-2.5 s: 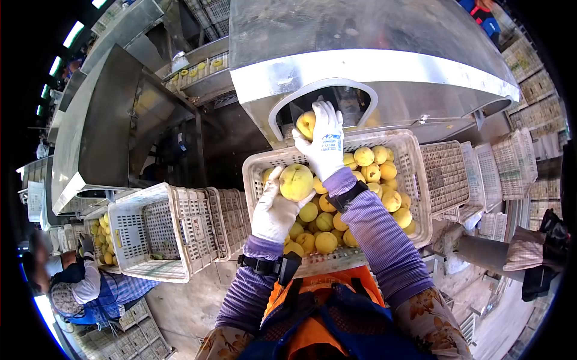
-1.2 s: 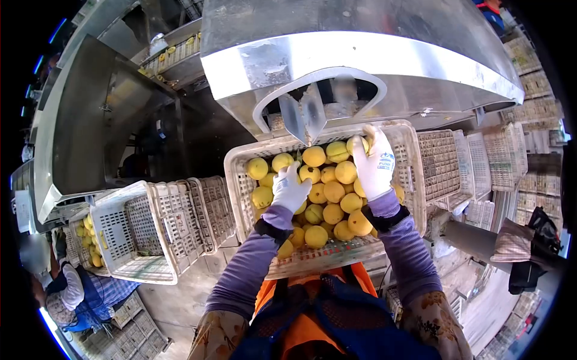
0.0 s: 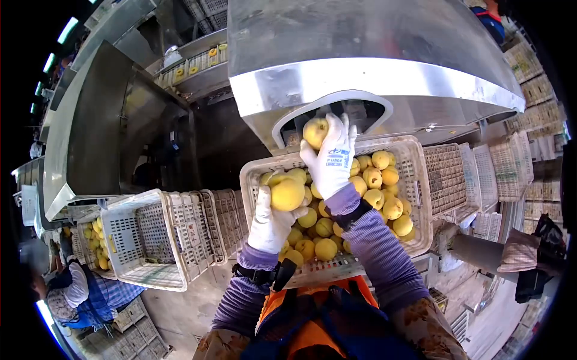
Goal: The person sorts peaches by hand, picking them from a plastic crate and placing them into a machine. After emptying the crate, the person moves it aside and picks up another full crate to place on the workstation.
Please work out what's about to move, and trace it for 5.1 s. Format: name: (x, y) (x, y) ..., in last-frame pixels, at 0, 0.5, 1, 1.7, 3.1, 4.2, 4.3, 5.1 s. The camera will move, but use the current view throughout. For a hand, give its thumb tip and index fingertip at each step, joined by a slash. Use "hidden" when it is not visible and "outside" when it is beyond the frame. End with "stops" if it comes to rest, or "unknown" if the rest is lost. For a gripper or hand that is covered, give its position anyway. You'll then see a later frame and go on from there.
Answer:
yellow peach: (287, 193) (309, 179) hidden hidden hidden hidden hidden hidden
yellow-green peach: (349, 168) (349, 168) (347, 166) (342, 181) hidden hidden hidden hidden
yellow peach: hidden hidden (297, 176) (304, 187) (315, 135) hidden hidden hidden
yellow peach: hidden hidden hidden hidden hidden (335, 187) (337, 190) (322, 171)
yellow peach: hidden hidden hidden hidden hidden (301, 188) (299, 194) (274, 152)
left hand: (257, 185)/(290, 176) (260, 179)/(289, 171) (307, 189)/(288, 172) (301, 183)/(303, 176) (277, 169)/(286, 156) (286, 189)/(310, 173) (284, 196)/(307, 177) (239, 148)/(278, 138)
right hand: (305, 141)/(330, 115) (289, 197)/(322, 148) (346, 175)/(358, 160) (333, 192)/(351, 168) (298, 144)/(331, 113) (342, 191)/(349, 169) (342, 205)/(353, 175) (311, 190)/(341, 137)

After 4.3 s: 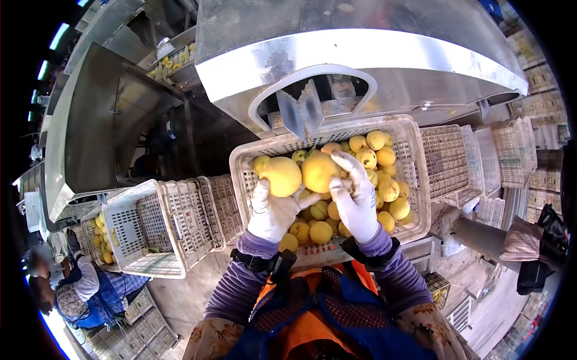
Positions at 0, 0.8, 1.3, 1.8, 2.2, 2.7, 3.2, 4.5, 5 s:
yellow peach: (321, 172) (298, 152) (297, 99) hidden hidden hidden hidden hidden hidden
yellow peach: (280, 176) (253, 135) (264, 159) (294, 97) hidden hidden hidden hidden hidden
yellow peach: hidden hidden hidden hidden hidden (291, 180) (277, 159) hidden hidden
left hand: (262, 179)/(290, 159) (215, 134)/(258, 120) (253, 166)/(260, 139) (272, 156)/(272, 144) (298, 182)/(303, 168) (276, 180)/(301, 164) (248, 154)/(287, 137) (302, 185)/(291, 167) (311, 191)/(298, 177)
right hand: (326, 187)/(338, 156) (289, 172)/(314, 115) (281, 108)/(310, 79) (277, 105)/(309, 78) (330, 193)/(333, 174) (315, 204)/(323, 165) (311, 212)/(320, 155) (295, 112)/(328, 82) (322, 197)/(314, 182)

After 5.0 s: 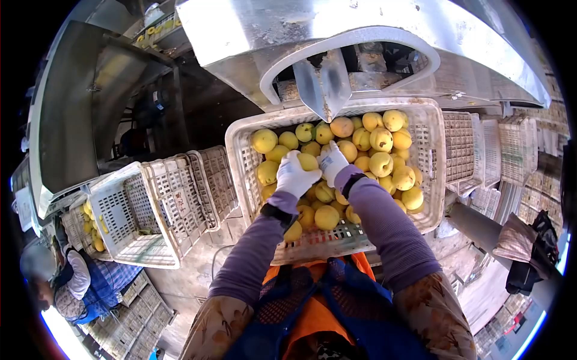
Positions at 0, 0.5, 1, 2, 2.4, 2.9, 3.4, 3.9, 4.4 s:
yellow peach: hidden (347, 205) (351, 99) hidden hidden hidden hidden hidden hidden
yellow-green peach: (307, 163) (287, 175) (274, 142) (312, 63) hidden hidden hidden hidden hidden
orange-tinged peach: hidden hidden hidden hidden (378, 208) (373, 205) (327, 86) hidden hidden
yellow peach: hidden hidden hidden hidden hidden (326, 192) (275, 163) (298, 156) (333, 49)
left hand: (320, 173)/(304, 155) (239, 152)/(308, 144) (236, 126)/(305, 133) (303, 152)/(291, 134) (335, 227)/(334, 192) (304, 200)/(336, 166) (245, 167)/(277, 139) (255, 150)/(304, 133) (306, 172)/(307, 148)
right hand: (329, 178)/(321, 160) (341, 234)/(354, 171) (318, 110)/(378, 74) (289, 67)/(330, 36) (376, 214)/(383, 185) (356, 228)/(401, 179) (306, 105)/(354, 64) (310, 171)/(358, 89) (303, 66)/(333, 44)

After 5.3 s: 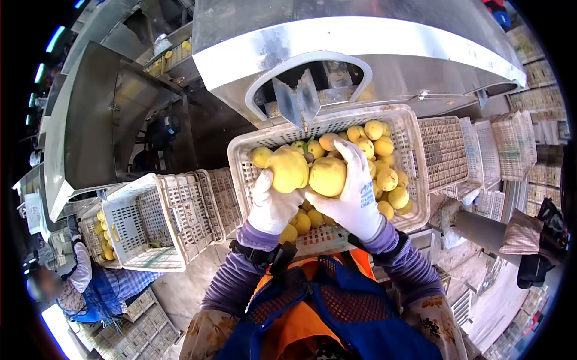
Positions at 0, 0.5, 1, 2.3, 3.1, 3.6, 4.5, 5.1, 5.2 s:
yellow peach: (328, 176) (295, 98) hidden hidden hidden hidden hidden hidden hidden
yellow peach: (288, 170) (262, 154) (294, 96) hidden hidden hidden hidden hidden hidden
yellow peach: hidden hidden hidden (324, 160) (298, 98) hidden hidden hidden hidden
yellow peach: hidden hidden hidden (272, 147) (254, 130) (261, 144) (291, 89) hidden hidden
left hand: (263, 171)/(295, 148) (242, 153)/(267, 137) (260, 136)/(272, 123) (252, 158)/(286, 127) (241, 142)/(259, 120) (238, 149)/(260, 128) (272, 145)/(281, 139) (321, 197)/(317, 184) (315, 185)/(309, 178)
right hand: (314, 191)/(336, 142) (282, 106)/(306, 78) (278, 108)/(304, 74) (310, 178)/(335, 119) (285, 115)/(314, 77) (278, 105)/(304, 73) (273, 95)/(300, 68) (338, 194)/(332, 181) (335, 197)/(334, 178)

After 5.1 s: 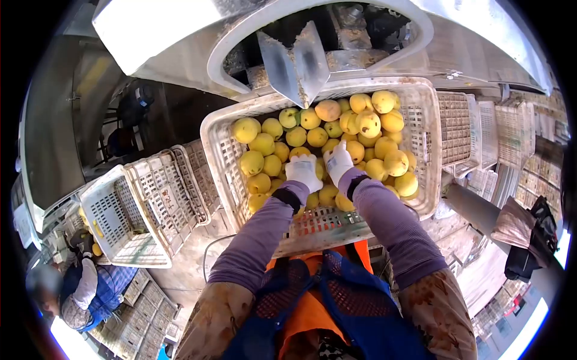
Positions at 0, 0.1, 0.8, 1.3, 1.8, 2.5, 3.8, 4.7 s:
yellow peach: hidden (331, 167) (292, 64) hidden hidden hidden hidden hidden
yellow-green peach: (300, 155) (304, 160) (247, 157) (273, 122) hidden hidden hidden hidden
left hand: (317, 178)/(312, 161) (312, 166)/(303, 155) (199, 142)/(252, 124) (212, 129)/(242, 93) (320, 190)/(313, 164) (264, 197)/(307, 135) (311, 159)/(289, 124) (339, 127)/(350, 124)
right hand: (336, 172)/(329, 156) (333, 177)/(332, 154) (268, 76)/(317, 34) (252, 140)/(297, 59) (323, 144)/(333, 128) (320, 227)/(379, 172) (320, 85)/(361, 47) (369, 167)/(396, 135)

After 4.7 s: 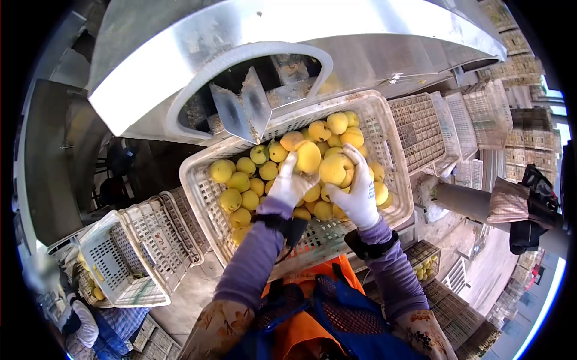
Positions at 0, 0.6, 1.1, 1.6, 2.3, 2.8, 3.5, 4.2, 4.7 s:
yellow peach: (336, 170) (237, 113) hidden hidden hidden hidden hidden hidden hidden
yellow peach: (307, 157) (210, 183) (231, 163) hidden hidden hidden hidden hidden hidden
orange-tinged peach: (292, 141) (292, 141) (292, 141) (292, 141) (288, 159) (238, 115) hidden hidden hidden
greenish peach with a leaf: (260, 154) (260, 154) (260, 154) (260, 154) (256, 163) (203, 173) (231, 92) hidden hidden
left hand: (295, 154)/(308, 149) (218, 200)/(199, 170) (240, 171)/(191, 155) (269, 168)/(246, 154) (263, 166)/(252, 155) (183, 177)/(193, 151) (240, 161)/(225, 148) (275, 171)/(263, 155) (220, 178)/(250, 152)
right hand: (326, 183)/(344, 149) (228, 130)/(251, 84) (217, 184)/(237, 114) (295, 143)/(302, 129) (281, 176)/(299, 137) (223, 125)/(252, 87) (216, 106)/(251, 64) (285, 172)/(287, 155) (259, 221)/(285, 158)

